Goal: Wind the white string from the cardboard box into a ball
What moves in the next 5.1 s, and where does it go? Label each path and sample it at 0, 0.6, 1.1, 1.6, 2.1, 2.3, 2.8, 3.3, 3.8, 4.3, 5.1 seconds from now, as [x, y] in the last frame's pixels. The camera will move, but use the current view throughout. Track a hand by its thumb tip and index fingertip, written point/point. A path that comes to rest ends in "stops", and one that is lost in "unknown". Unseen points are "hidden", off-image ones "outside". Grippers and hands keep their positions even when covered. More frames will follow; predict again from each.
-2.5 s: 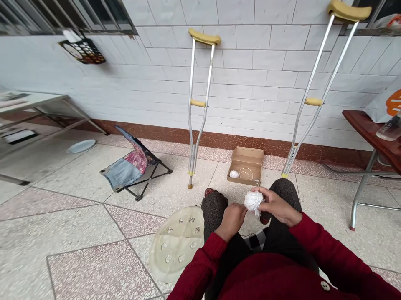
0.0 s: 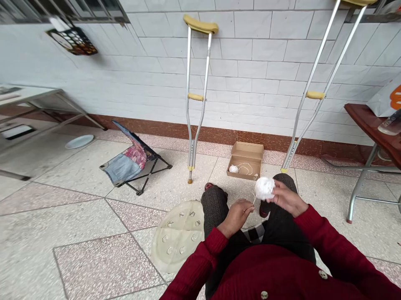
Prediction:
ball of white string: [264, 188] [258, 205] [255, 205] [265, 175] [257, 199] [265, 175] [250, 212] [259, 183] [264, 169] [262, 179] [261, 172]
loose white string: [254, 201] [248, 202] [247, 197] [256, 198] [247, 197] [258, 195] [246, 199] [257, 198] [256, 188] [251, 189] [258, 193]
left hand: [256, 207]/[253, 216] [250, 203]/[249, 213] [252, 207]/[248, 216] [255, 212]/[251, 223] [249, 199]/[249, 209] [259, 206]/[258, 215] [246, 196]/[248, 200] [254, 205]/[255, 210] [255, 199]/[255, 206] [251, 194]/[251, 203] [255, 204]/[253, 214]
right hand: [268, 192]/[264, 184] [262, 213]/[259, 200] [259, 210]/[256, 200] [266, 182]/[265, 171] [258, 208]/[255, 196] [265, 180]/[265, 172] [257, 220]/[250, 206] [262, 188]/[261, 180] [264, 176]/[263, 171] [263, 182]/[260, 174] [262, 178]/[261, 169]

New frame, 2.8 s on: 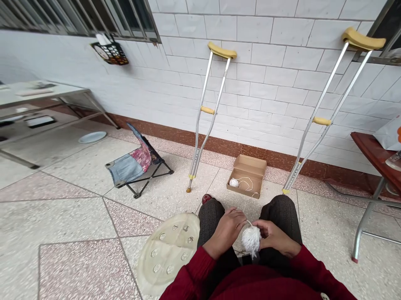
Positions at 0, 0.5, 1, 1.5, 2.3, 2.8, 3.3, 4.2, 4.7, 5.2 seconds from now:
ball of white string: [251, 238] [263, 206] [269, 193] [267, 203] [266, 195] [263, 221] [256, 223] [255, 225] [279, 192] [262, 226]
loose white string: [248, 223] [260, 223] [259, 212] [254, 213] [261, 218] [253, 211] [250, 213] [248, 215] [264, 216] [251, 215]
left hand: [248, 220]/[250, 225] [256, 231]/[256, 237] [257, 224]/[256, 232] [254, 218]/[252, 227] [256, 229]/[254, 240] [252, 216]/[252, 224] [250, 223]/[248, 230] [247, 222]/[247, 229] [258, 230]/[257, 239] [252, 217]/[251, 227]
right hand: [257, 249]/[252, 231] [265, 212]/[265, 203] [269, 200]/[268, 194] [267, 207]/[265, 197] [266, 202]/[266, 191] [267, 229]/[261, 211] [258, 229]/[257, 220] [258, 233]/[254, 219] [275, 200]/[277, 190] [266, 230]/[260, 215]

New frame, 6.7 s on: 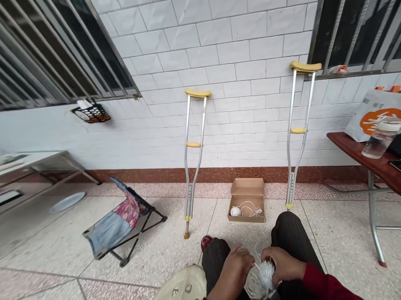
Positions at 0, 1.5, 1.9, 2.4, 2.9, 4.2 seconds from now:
ball of white string: hidden [267, 259] [270, 227] [266, 274] [267, 244] [266, 239]
loose white string: [257, 265] [257, 265] [265, 254] [255, 256] [263, 264] [258, 259]
left hand: [254, 264]/[254, 275] [255, 262]/[258, 272] [267, 267]/[268, 281] [255, 257]/[256, 272] [264, 268]/[263, 284] [267, 275]/[264, 294]

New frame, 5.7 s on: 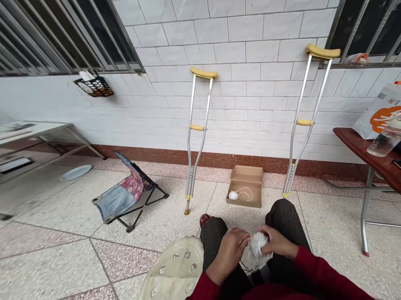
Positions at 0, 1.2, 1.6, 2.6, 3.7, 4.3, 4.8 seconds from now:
ball of white string: [258, 244] [258, 212] [258, 245] [260, 210] [247, 232] [252, 209] [258, 195]
loose white string: [250, 238] [256, 230] [254, 233] [258, 232] [259, 237] [259, 216] [254, 217]
left hand: [253, 239]/[251, 251] [257, 237]/[259, 254] [250, 230]/[253, 236] [255, 246]/[256, 258] [251, 236]/[246, 222] [254, 214]/[251, 201] [253, 220]/[253, 218]
right hand: [264, 250]/[258, 235] [260, 217]/[258, 204] [262, 248]/[255, 237] [262, 218]/[261, 201] [260, 244]/[249, 224] [262, 219]/[264, 225] [254, 205]/[255, 209]

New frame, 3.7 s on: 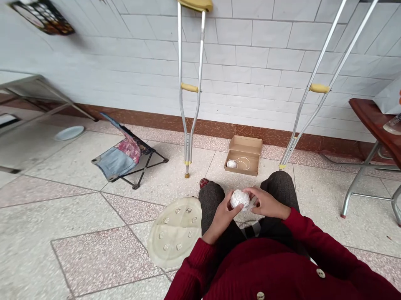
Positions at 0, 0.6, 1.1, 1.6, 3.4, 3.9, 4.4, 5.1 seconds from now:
ball of white string: [239, 199] [246, 179] [253, 166] hidden hidden [247, 167] [253, 159] [253, 159]
loose white string: [251, 204] [253, 186] [247, 186] [249, 190] hidden [227, 182] [236, 184] [251, 182]
left hand: [243, 204]/[239, 190] [248, 184]/[246, 171] [246, 189]/[246, 187] [253, 190]/[254, 197] unknown
right hand: [251, 210]/[242, 192] [255, 189]/[257, 194] [248, 175]/[249, 179] [248, 197]/[250, 200] unknown

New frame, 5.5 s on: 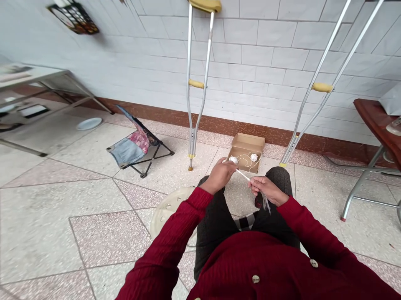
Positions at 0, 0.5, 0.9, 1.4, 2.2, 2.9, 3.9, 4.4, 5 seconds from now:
left hand: [236, 169]/[240, 171] [232, 162]/[234, 166] [230, 166]/[233, 169] [234, 172]/[235, 177] [243, 175]/[243, 181] [241, 183]/[239, 190] [246, 187]/[243, 196] [244, 189]/[243, 198] [243, 192]/[240, 202]
right hand: [251, 179]/[249, 188] [253, 177]/[248, 183] [250, 175]/[246, 179] [250, 174]/[243, 174] [248, 175]/[244, 175] [246, 179]/[241, 178] [252, 184]/[247, 163] [250, 194]/[241, 171] [248, 195]/[242, 172]

